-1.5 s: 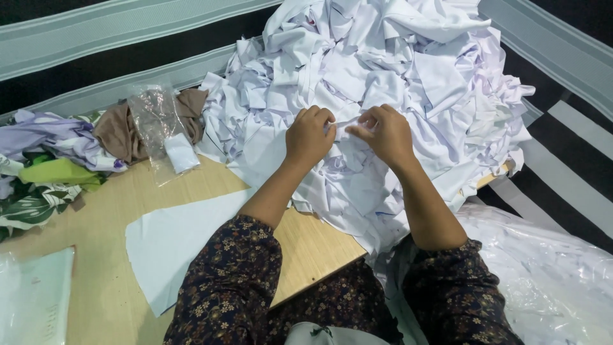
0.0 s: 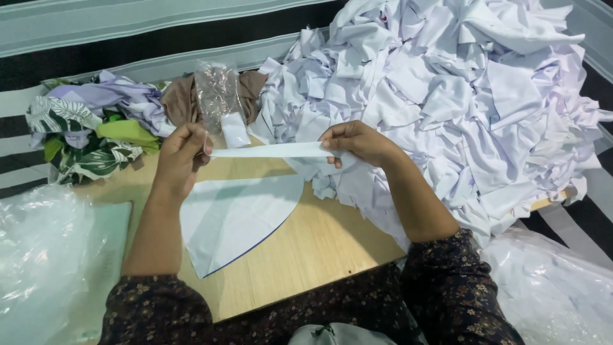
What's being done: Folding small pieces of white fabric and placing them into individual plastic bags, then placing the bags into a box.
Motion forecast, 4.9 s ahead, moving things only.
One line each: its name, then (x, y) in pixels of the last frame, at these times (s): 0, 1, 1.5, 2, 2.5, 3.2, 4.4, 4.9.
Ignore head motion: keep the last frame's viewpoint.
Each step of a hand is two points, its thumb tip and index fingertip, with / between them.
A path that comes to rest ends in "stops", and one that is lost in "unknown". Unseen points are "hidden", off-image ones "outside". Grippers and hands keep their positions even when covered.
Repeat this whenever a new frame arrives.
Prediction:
long white fabric strip: (273, 150) (249, 187) (237, 196) (206, 194) (203, 200) (210, 209) (228, 210) (265, 227)
left hand: (201, 129)/(203, 137) (210, 219)/(210, 212) (215, 208)/(213, 200) (230, 199)/(233, 181) (222, 204)/(224, 202) (201, 217)/(199, 221) (207, 218)/(211, 212) (262, 187)/(260, 184)
right hand: (323, 146)/(318, 146) (331, 165)/(324, 152) (317, 158)/(310, 145) (236, 187)/(229, 176) (244, 190)/(234, 179) (276, 195)/(268, 190) (276, 194)/(277, 190) (355, 151)/(350, 146)

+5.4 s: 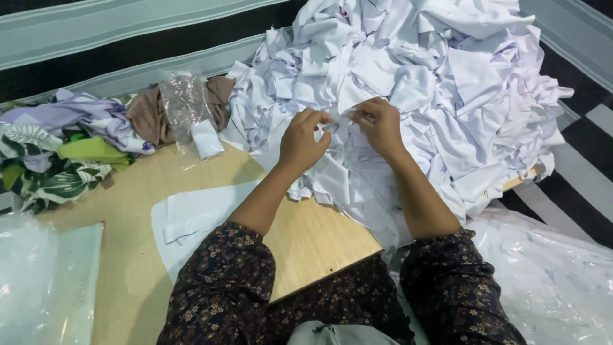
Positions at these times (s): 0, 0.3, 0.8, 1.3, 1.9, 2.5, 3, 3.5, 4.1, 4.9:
small white fabric scrap: (343, 119) (359, 114) (300, 127) (218, 198) (230, 215) (224, 213) (224, 213) hidden hidden hidden
left hand: (326, 134)/(330, 123) (359, 128)/(352, 114) (289, 145)/(286, 138) (200, 209)/(198, 201) (197, 224)/(190, 213) (170, 207)/(152, 197) (172, 208)/(167, 204) (167, 233)/(176, 223) (184, 228)/(185, 224) (209, 239)/(205, 234)
right hand: (351, 115)/(354, 111) (364, 113)/(368, 108) (337, 111)/(340, 106) (247, 180)/(244, 170) (253, 205)/(253, 200) (256, 178)/(258, 172) (259, 182)/(259, 177) (266, 182)/(258, 180) (245, 253)/(236, 241) (231, 225)/(229, 222)

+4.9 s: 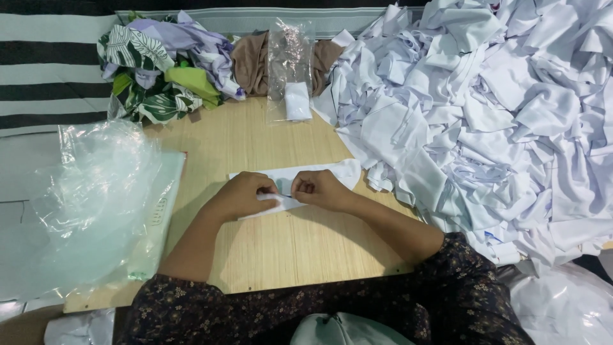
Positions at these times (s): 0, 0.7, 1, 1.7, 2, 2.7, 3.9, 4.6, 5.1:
left hand: (275, 205)/(271, 199) (261, 193)/(258, 183) (256, 191)/(243, 168) (256, 191)/(246, 170) (259, 192)/(263, 167) (283, 196)/(290, 188) (296, 190)/(288, 182) (284, 185)/(282, 171) (282, 186)/(284, 184)
right hand: (296, 198)/(296, 195) (341, 180)/(335, 162) (345, 180)/(348, 169) (326, 171)/(326, 160) (296, 179)/(294, 169) (312, 159)/(314, 154) (301, 176)/(301, 159) (301, 190)/(295, 188) (294, 190)/(305, 186)

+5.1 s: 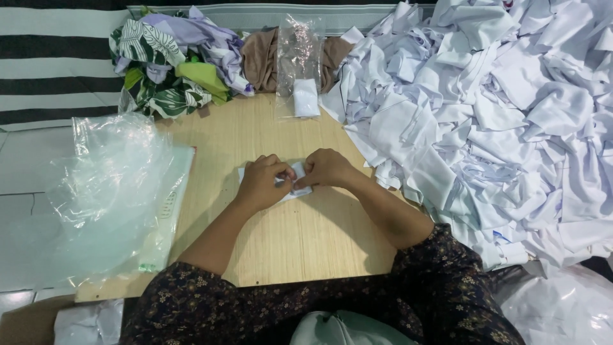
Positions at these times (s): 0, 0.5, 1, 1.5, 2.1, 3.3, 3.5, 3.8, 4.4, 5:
white fabric piece with blue edge: (289, 184) (279, 190) (275, 190) (270, 192) (274, 190) (281, 181) (278, 181) (277, 180) (283, 185) (281, 184)
left hand: (288, 182)/(290, 180) (279, 171)/(280, 173) (275, 160)/(273, 173) (273, 171)/(273, 170) (271, 174)/(269, 159) (272, 161)/(273, 159) (266, 169)/(270, 161) (265, 172)/(269, 164) (270, 173)/(268, 162) (275, 172)/(264, 163)
right hand: (300, 186)/(311, 182) (289, 181)/(300, 163) (292, 183)/(288, 163) (284, 197)/(282, 189) (283, 188)/(299, 185) (293, 179)/(293, 169) (290, 184)/(289, 175) (288, 199)/(287, 189) (290, 187)/(300, 179) (301, 193)/(305, 185)

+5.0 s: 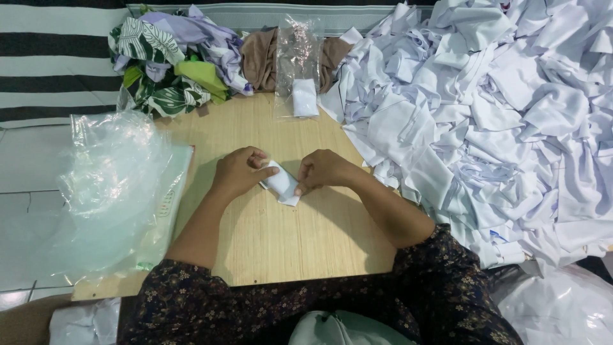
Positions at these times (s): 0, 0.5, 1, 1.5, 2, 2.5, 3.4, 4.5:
white fabric piece with blue edge: (281, 183) (280, 183) (280, 182) (279, 178) (279, 178) (277, 179) (300, 135) (341, 112)
clear plastic bag with folded fabric: (298, 69) (298, 69) (298, 69) (299, 61) (301, 93) (281, 116) (268, 107) (278, 113)
left hand: (274, 171)/(263, 162) (270, 174)/(264, 161) (269, 157)/(264, 148) (297, 131)/(297, 116) (273, 131)/(276, 117) (247, 119)/(252, 112) (300, 115)/(301, 111) (324, 139)/(309, 131)
right hand: (300, 192)/(304, 184) (301, 189)/(303, 185) (301, 161)/(305, 161) (312, 109)/(307, 93) (278, 138)/(274, 127) (280, 179)/(291, 172) (300, 136)/(304, 128) (344, 111)/(338, 105)

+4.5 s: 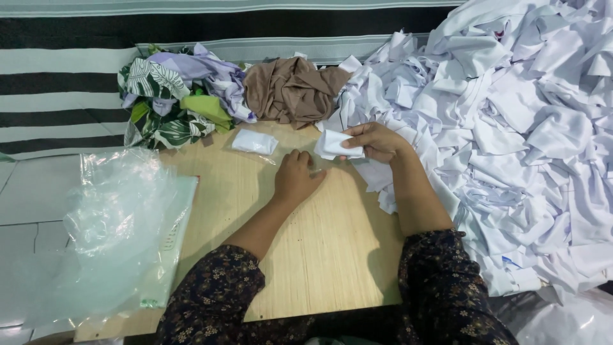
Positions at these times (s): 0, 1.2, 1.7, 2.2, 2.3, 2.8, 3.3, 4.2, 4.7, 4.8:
white fabric piece with blue edge: (339, 145) (298, 149) (299, 151) (295, 150) (295, 149) (287, 151) (286, 152) (283, 160) (280, 164) (279, 164)
clear plastic bag with folded fabric: (278, 148) (270, 164) (274, 160) (274, 159) (273, 160) (266, 165) (269, 165) (275, 172) (270, 175) (270, 176)
left hand: (324, 172)/(308, 163) (314, 161)/(313, 160) (283, 162)/(262, 130) (286, 166)/(269, 137) (289, 163)/(282, 146) (317, 164)/(315, 161) (317, 165)/(315, 166) (277, 173)/(267, 167) (281, 193)/(257, 179) (277, 188)/(258, 180)
right hand: (342, 144)/(336, 137) (316, 155)/(310, 148) (306, 150)/(306, 143) (305, 147)/(306, 140) (306, 146)/(304, 137) (309, 148)/(304, 140) (308, 152)/(308, 142) (303, 154)/(298, 148) (310, 156)/(301, 148) (310, 158)/(301, 149)

